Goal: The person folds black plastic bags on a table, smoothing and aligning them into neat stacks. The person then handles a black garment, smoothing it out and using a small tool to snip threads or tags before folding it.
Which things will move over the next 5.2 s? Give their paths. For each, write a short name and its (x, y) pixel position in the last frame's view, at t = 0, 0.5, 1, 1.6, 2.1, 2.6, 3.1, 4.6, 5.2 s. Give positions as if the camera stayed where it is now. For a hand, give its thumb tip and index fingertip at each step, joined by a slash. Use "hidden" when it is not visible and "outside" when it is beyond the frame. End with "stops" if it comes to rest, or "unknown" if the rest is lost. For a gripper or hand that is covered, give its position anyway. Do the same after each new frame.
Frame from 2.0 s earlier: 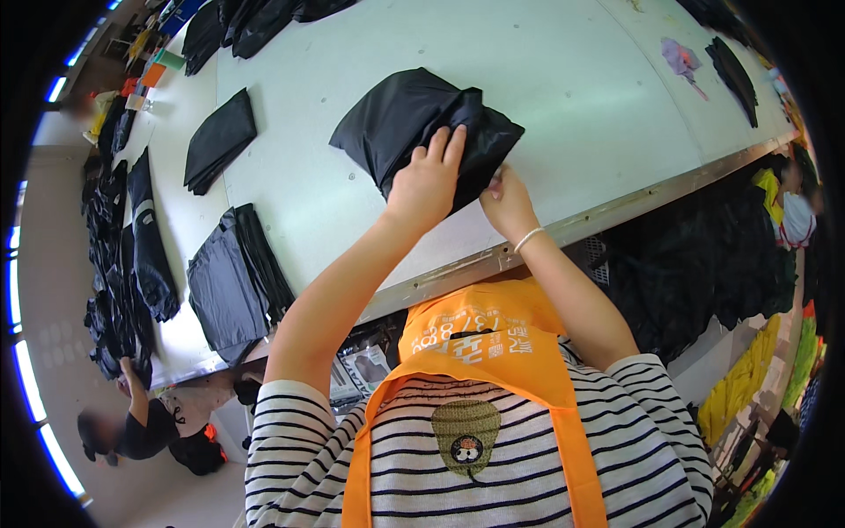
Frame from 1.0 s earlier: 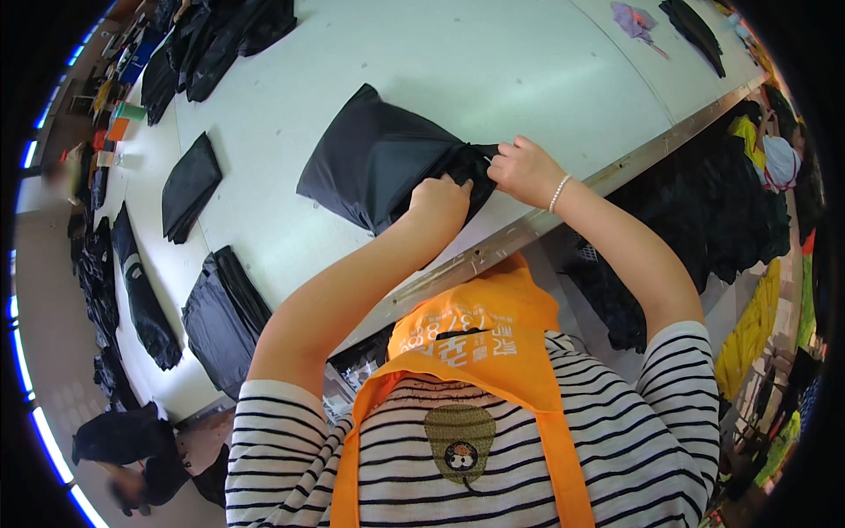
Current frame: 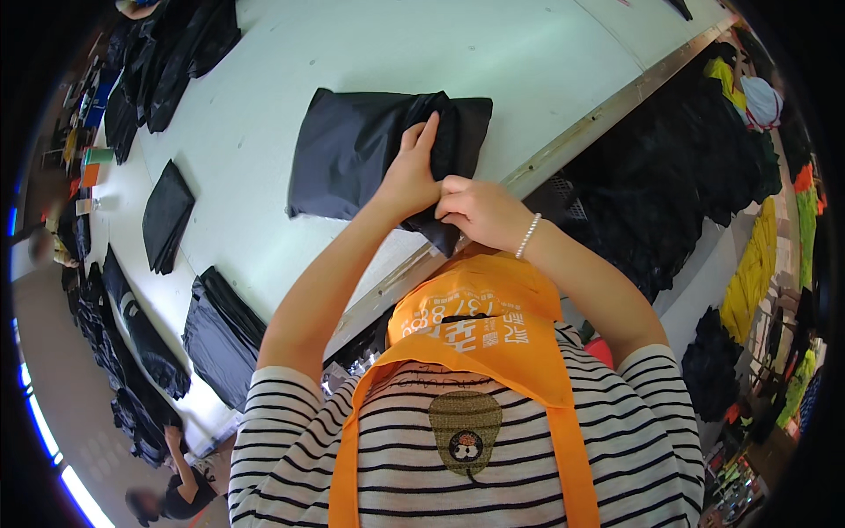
black HIMALAYA garment package: (385, 158) (417, 164) (424, 163) (422, 144) (424, 146) (413, 152) (428, 161) (447, 168) (420, 266)
left hand: (443, 178)/(438, 121) (474, 144)/(480, 123) (474, 137)/(478, 119) (499, 145)/(496, 117) (505, 149)/(502, 131) (465, 133)/(464, 105) (449, 107)/(437, 86) (541, 168)/(529, 156) (412, 331)/(380, 352)
right hand: (449, 217)/(448, 217) (501, 212)/(499, 206) (491, 113)/(494, 118) (524, 144)/(526, 146) (519, 146)/(524, 145) (473, 120)/(475, 120) (464, 96)/(465, 93) (571, 144)/(532, 157) (447, 223)/(437, 197)

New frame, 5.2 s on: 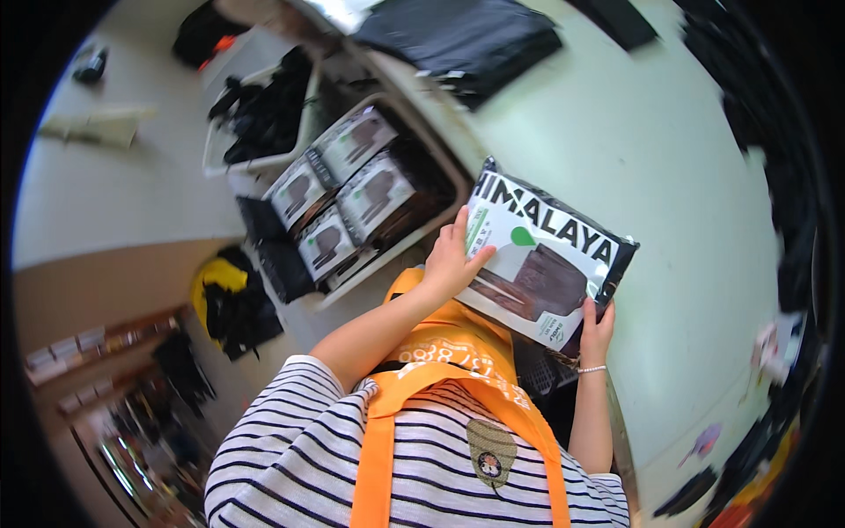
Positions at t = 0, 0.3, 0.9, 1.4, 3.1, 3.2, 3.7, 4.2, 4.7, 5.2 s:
black HIMALAYA garment package: (541, 261) (383, 249) (292, 198) stops
black hooded rain jacket: hidden hidden hidden (542, 456) hidden outside (558, 517) (493, 409) (429, 441) (547, 459)
left hand: (480, 244)/(453, 203) (324, 262)/(302, 251) (334, 297)/(334, 301) (445, 280)/(454, 260) (573, 365)/(611, 341) (584, 415)/(620, 388) (542, 512)/(543, 515) (466, 506)/(506, 524) (460, 516)/(466, 513) (494, 457)/(532, 421)
right hand: (578, 294)/(593, 284) (411, 248)/(438, 212) (431, 311)/(442, 308) (440, 394)/(439, 394) unknown

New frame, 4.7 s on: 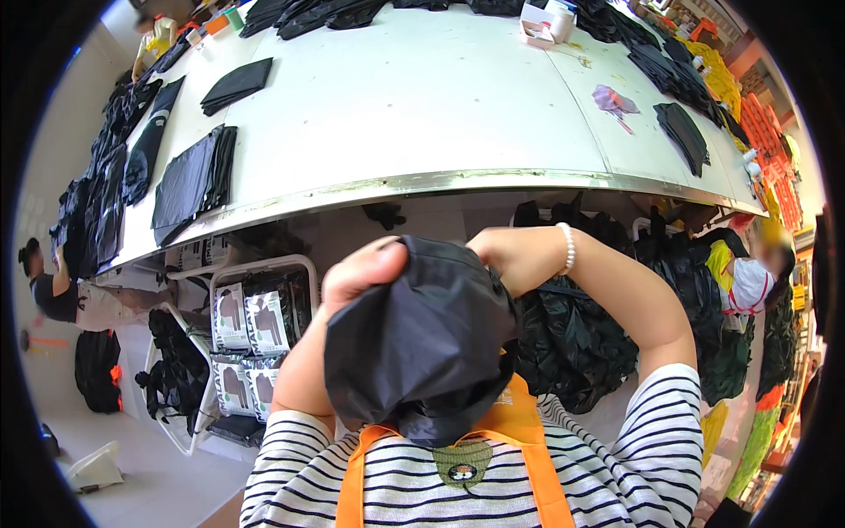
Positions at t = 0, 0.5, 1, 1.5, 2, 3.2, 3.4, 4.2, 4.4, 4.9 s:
black hooded rain jacket: (420, 337) (502, 212) (501, 317) (515, 311) (578, 331) (386, 257) (352, 214) (431, 132) (435, 149) (429, 143)
left hand: (364, 226)/(425, 253) (453, 259)/(451, 224) (469, 287)/(480, 284) (429, 385)/(477, 385) (482, 164)/(507, 156) (267, 192)/(288, 238) (186, 210)/(203, 233) (329, 62)/(337, 50) (347, 91)/(352, 81) (346, 84)/(342, 79)
right hand: (489, 301)/(448, 287) (562, 209)/(559, 168) (576, 312)/(549, 288) (615, 187)/(607, 175) (808, 292)/(780, 321) (715, 380)/(708, 355) (710, 305)/(685, 294) (506, 51)/(510, 51) (502, 85)/(505, 79) (456, 73)/(464, 75)

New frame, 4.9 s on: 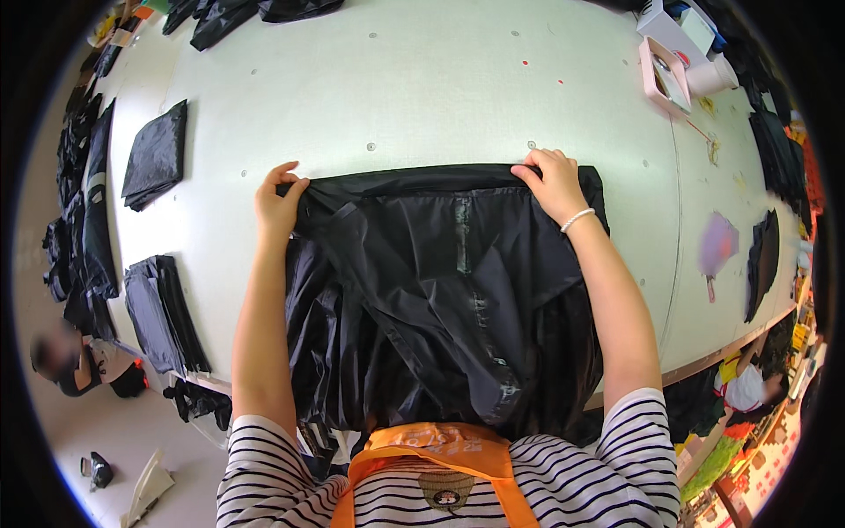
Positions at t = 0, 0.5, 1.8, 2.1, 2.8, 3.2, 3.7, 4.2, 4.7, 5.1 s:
black hooded rain jacket: (446, 297) (431, 306) (425, 365) (427, 351) (451, 345) (447, 342) (433, 336) (444, 368) (442, 354) (445, 344)
left hand: (305, 182)/(297, 165) (429, 240)/(423, 194) (430, 411)/(441, 412) (464, 419)/(470, 420) (410, 334)/(417, 321) (400, 339)/(408, 354) (394, 265)/(377, 256) (312, 218)/(301, 241) (422, 345)/(420, 332) (401, 353)/(399, 354)
right hand: (515, 171)/(527, 174) (444, 248)/(444, 207) (461, 366)/(470, 367) (433, 349)/(438, 340) (510, 373)/(514, 367) (620, 244)/(638, 242) (459, 325)/(456, 312) (498, 407)/(515, 404) (463, 376)/(472, 372) (469, 349)/(475, 343)

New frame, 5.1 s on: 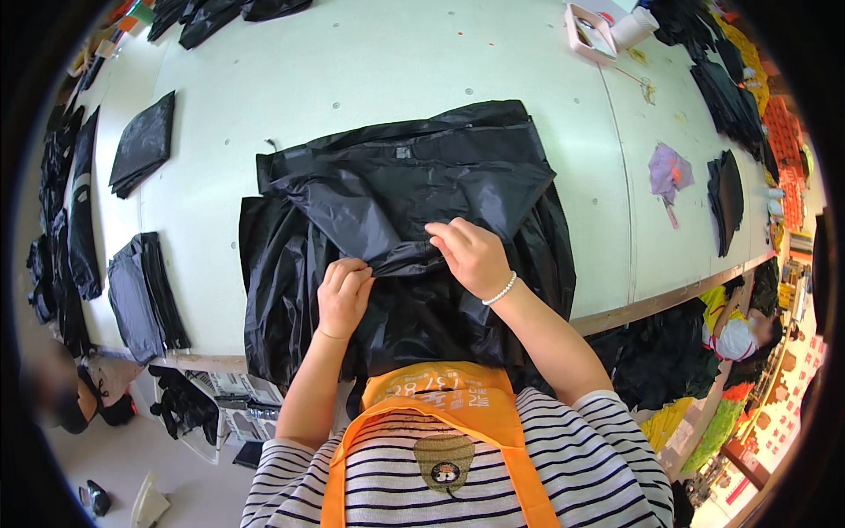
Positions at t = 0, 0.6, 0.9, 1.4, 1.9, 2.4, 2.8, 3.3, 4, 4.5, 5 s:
black hooded rain jacket: (407, 251) (396, 258) (401, 255) (425, 242) (453, 225) (420, 243) (406, 240) stops
pink-handled thread snips: (671, 214) (671, 214) (671, 214) (671, 214) (682, 229) (641, 172) (445, 128) (404, 138) (431, 126) (403, 138) (539, 124)
left hand: (369, 276)/(366, 271) (368, 223)/(359, 192) (367, 223)/(362, 202) (363, 206)/(346, 204) (392, 187)/(393, 159) (401, 158)/(392, 152) (398, 149)/(393, 147) (392, 144)/(400, 135) (391, 140)/(400, 132) (392, 141)/(402, 134) (353, 159)/(341, 149)
right hand: (428, 247)/(433, 237) (422, 266)/(423, 254) (435, 269)/(434, 257) (416, 307)/(413, 301) (678, 232)/(691, 227) (639, 179)/(636, 176) (437, 145)/(443, 137) (406, 158)/(409, 141) (434, 141)/(439, 130) (412, 151)/(418, 141) (539, 130)/(546, 124)

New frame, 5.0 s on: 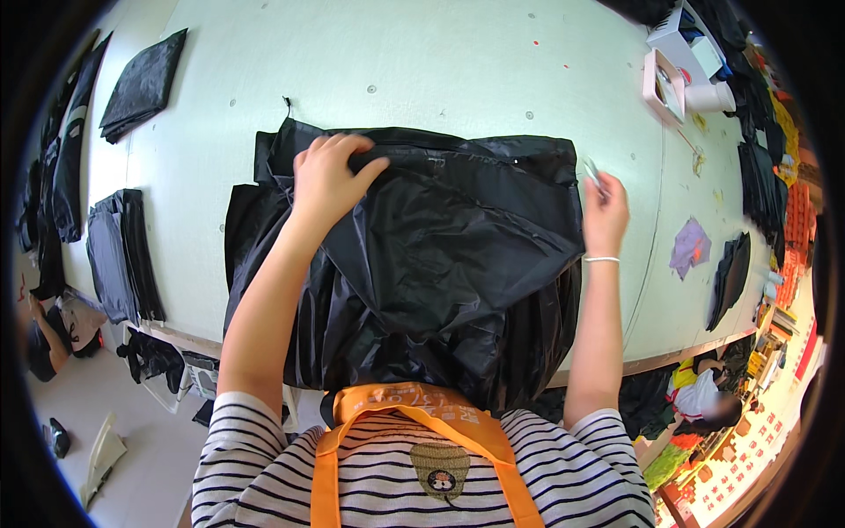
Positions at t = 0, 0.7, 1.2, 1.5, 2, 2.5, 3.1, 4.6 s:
black hooded rain jacket: (412, 271) (415, 281) (387, 280) (399, 277) (405, 292) (405, 275) (408, 276) (401, 280)
pink-handled thread snips: (595, 180) (620, 231) stops
left hand: (378, 162)/(365, 144) (304, 205)/(297, 206) (433, 303)/(429, 272) (429, 315)/(421, 268) (290, 210)/(274, 185) (413, 235)/(427, 205) (422, 238)/(437, 210) (414, 243)/(418, 228)
right hand: (589, 181)/(598, 174) (383, 315)/(380, 277) (445, 262)/(462, 221) (496, 255)/(535, 227) (465, 229)/(473, 192) (442, 230)/(454, 199) (452, 293)/(447, 242) (431, 232)/(435, 216)

